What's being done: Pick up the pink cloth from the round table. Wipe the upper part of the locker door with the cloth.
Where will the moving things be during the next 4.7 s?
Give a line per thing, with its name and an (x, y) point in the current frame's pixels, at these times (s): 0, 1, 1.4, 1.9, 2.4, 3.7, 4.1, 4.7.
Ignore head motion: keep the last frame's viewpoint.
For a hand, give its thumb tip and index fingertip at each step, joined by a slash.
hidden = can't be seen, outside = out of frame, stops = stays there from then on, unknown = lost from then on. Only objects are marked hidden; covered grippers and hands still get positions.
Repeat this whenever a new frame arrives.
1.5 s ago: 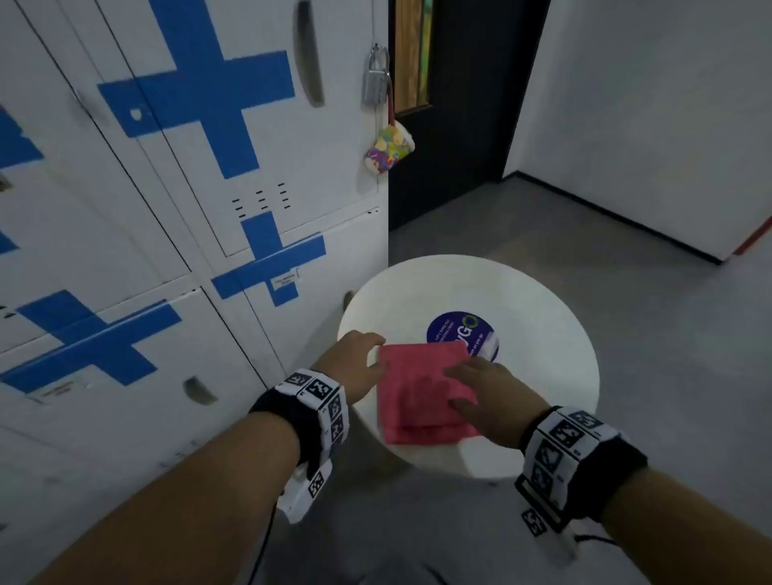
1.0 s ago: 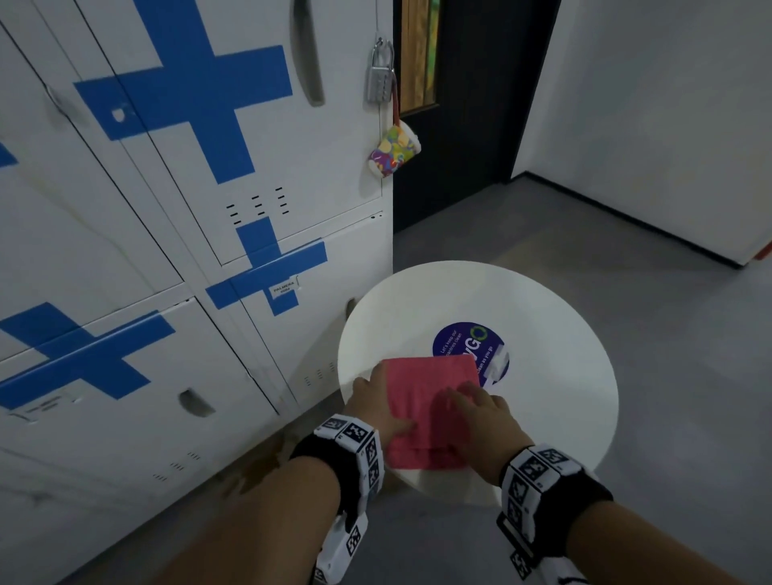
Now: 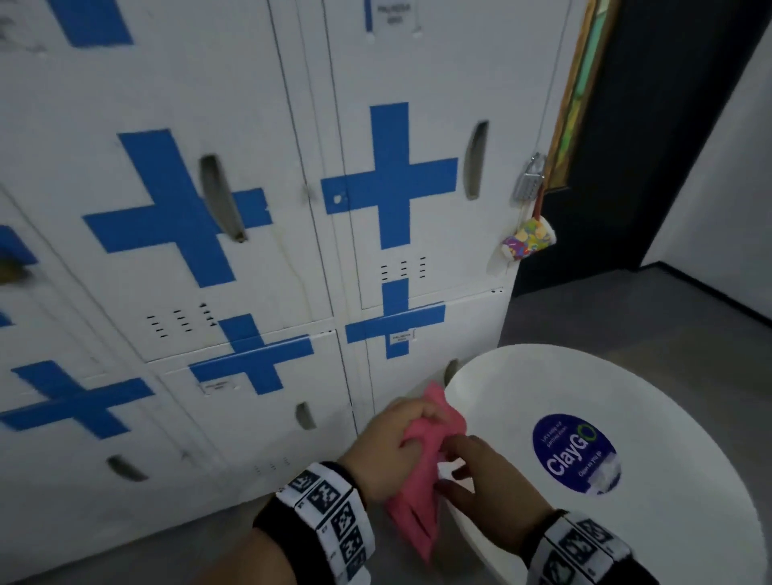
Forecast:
pink cloth: (423, 470) (226, 427) (196, 376) (136, 266) (76, 119) (91, 117) (97, 137) (90, 151)
left hand: (417, 436)/(449, 420) (190, 413)/(227, 408) (206, 383)/(200, 349) (151, 230)/(155, 193) (69, 69)/(72, 15) (150, 148)/(108, 64) (155, 172)/(130, 99) (136, 200)/(112, 111)
right hand: (431, 475)/(429, 448) (267, 403)/(267, 373) (169, 325)/(165, 337) (201, 204)/(185, 186) (270, 130)/(261, 33) (269, 131)/(267, 39) (274, 133)/(264, 39) (289, 135)/(263, 34)

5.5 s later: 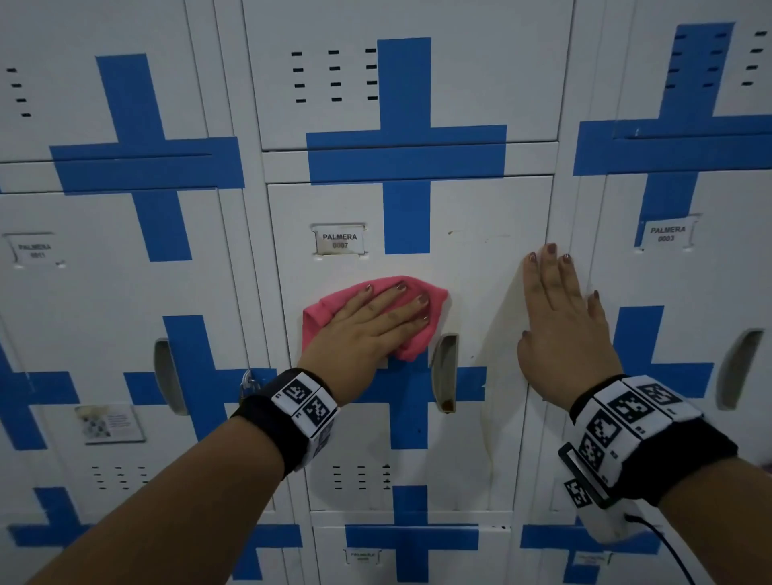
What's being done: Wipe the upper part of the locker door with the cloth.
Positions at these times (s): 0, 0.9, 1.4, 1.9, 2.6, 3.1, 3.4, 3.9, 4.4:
pink cloth: (372, 318) (414, 270) (392, 324) (422, 266) (378, 330) (405, 290) (432, 275) (447, 299) (405, 324)
left hand: (387, 349)/(424, 314) (433, 295)/(465, 248) (403, 347)/(446, 320) (442, 297)/(469, 239) (385, 352)/(426, 319) (439, 318)/(437, 252) (479, 308)/(473, 234) (469, 328)/(502, 304) (426, 344)/(454, 330)

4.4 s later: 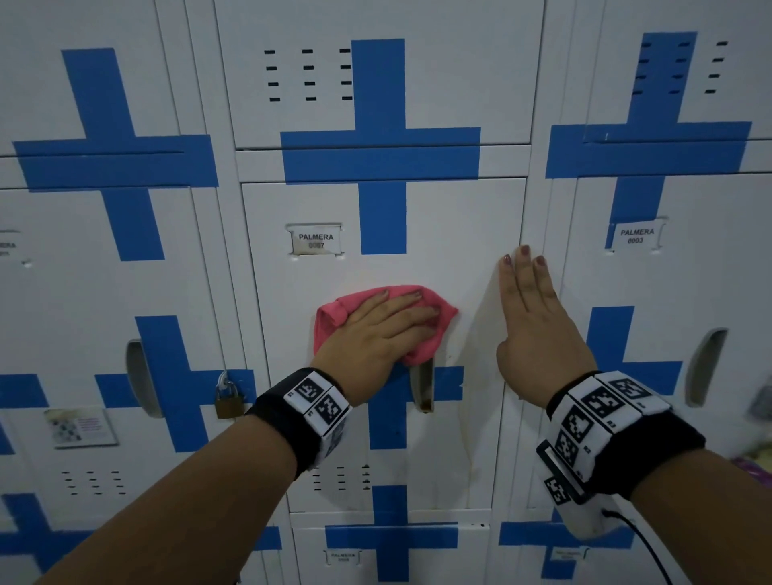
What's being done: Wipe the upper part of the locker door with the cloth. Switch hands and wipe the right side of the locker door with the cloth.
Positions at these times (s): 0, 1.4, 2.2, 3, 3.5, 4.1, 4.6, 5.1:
pink cloth: (382, 324) (352, 407) (432, 375) (539, 266) (532, 266) (509, 283) (507, 311) (495, 344)
left hand: (403, 345)/(431, 330) (363, 443)/(394, 393) (419, 334)/(438, 320) (384, 333)/(375, 274) (381, 336)/(371, 279) stops
right hand: (518, 336)/(511, 258) (517, 335)/(511, 259) (442, 350)/(438, 336) (460, 300)/(482, 268) (450, 301)/(508, 232) (469, 281)/(484, 229) (479, 332)/(470, 268) (484, 363)/(467, 304)

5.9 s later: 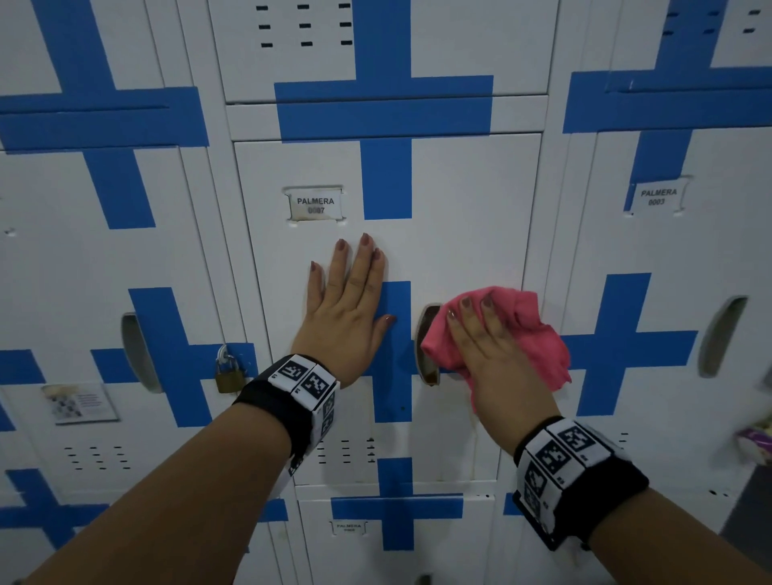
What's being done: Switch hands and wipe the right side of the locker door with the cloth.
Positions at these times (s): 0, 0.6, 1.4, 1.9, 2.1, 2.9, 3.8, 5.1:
pink cloth: (497, 338) (503, 307) (482, 367) (488, 388) (472, 359) (485, 393) (481, 408) (468, 418)
left hand: (389, 310)/(375, 250) (390, 309)/(375, 249) (389, 310)/(375, 249) (388, 310)/(373, 249) (390, 310)/(374, 249) (378, 338)/(380, 284) (373, 371)/(378, 317) (374, 371)/(377, 317)
right hand: (478, 367)/(456, 307) (505, 308)/(504, 254) (493, 414)/(453, 352) (482, 412)/(479, 354) (450, 395)/(470, 313) (491, 422)/(471, 364) (491, 457)/(459, 391) (472, 484)/(441, 406)

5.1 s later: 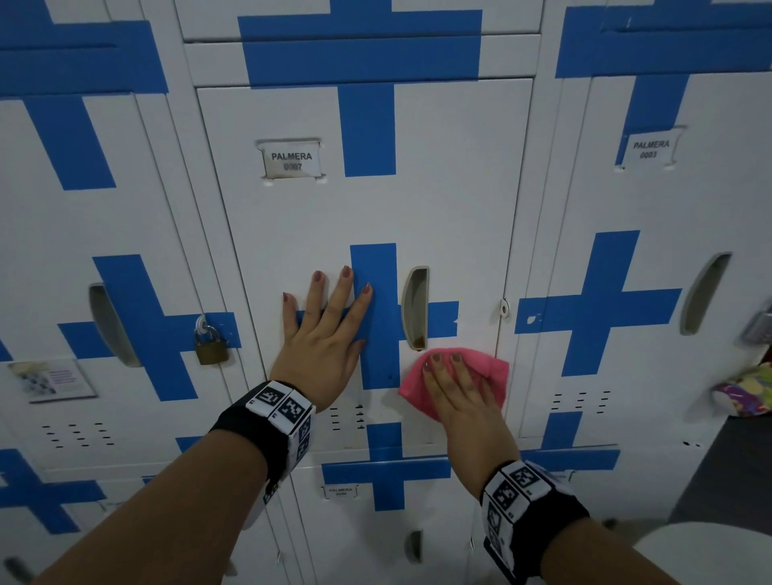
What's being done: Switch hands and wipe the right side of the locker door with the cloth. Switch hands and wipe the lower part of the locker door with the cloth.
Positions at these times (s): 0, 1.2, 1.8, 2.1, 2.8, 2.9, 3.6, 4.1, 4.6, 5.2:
pink cloth: (456, 382) (462, 445) (455, 474) (443, 460) (432, 449) (427, 450) (361, 296) (358, 308) (345, 359) (353, 417)
left hand: (360, 338)/(362, 283) (361, 368)/(363, 314) (433, 449)/(418, 371) (433, 416)/(430, 409) (383, 411)/(411, 399) (375, 413)/(411, 412) (350, 296)/(352, 242) (373, 335)/(356, 269) (357, 387)/(362, 330) (331, 441)/(359, 378)
right hand: (460, 445)/(429, 371) (474, 409)/(436, 398) (447, 418)/(424, 410) (449, 419)/(428, 409) (443, 393)/(438, 401) (439, 392)/(437, 396) (501, 310)/(505, 242) (517, 316)/(507, 243) stops

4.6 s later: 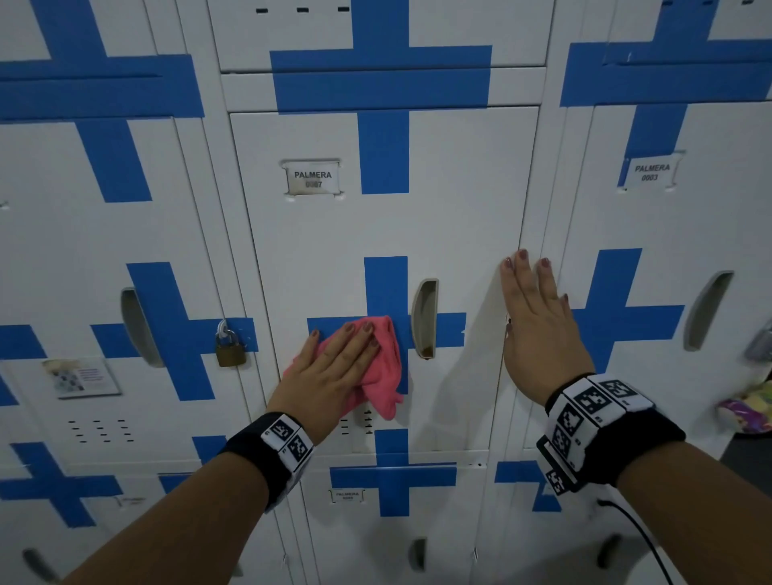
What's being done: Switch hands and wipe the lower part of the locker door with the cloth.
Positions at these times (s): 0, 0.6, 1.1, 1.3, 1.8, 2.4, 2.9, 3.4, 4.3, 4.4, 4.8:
pink cloth: (356, 365) (362, 422) (365, 358) (367, 381) (379, 421) (345, 370) (357, 417) (364, 433) (428, 416) (422, 413) (446, 391)
left hand: (367, 392)/(373, 338) (341, 444)/(369, 384) (377, 379)/(380, 320) (383, 406)/(390, 350) (353, 451)/(410, 408) (333, 344)/(328, 339) (378, 457)/(364, 390) (402, 474)/(389, 394) (421, 474)/(461, 446) (423, 455)/(456, 438) (455, 422)/(481, 408)

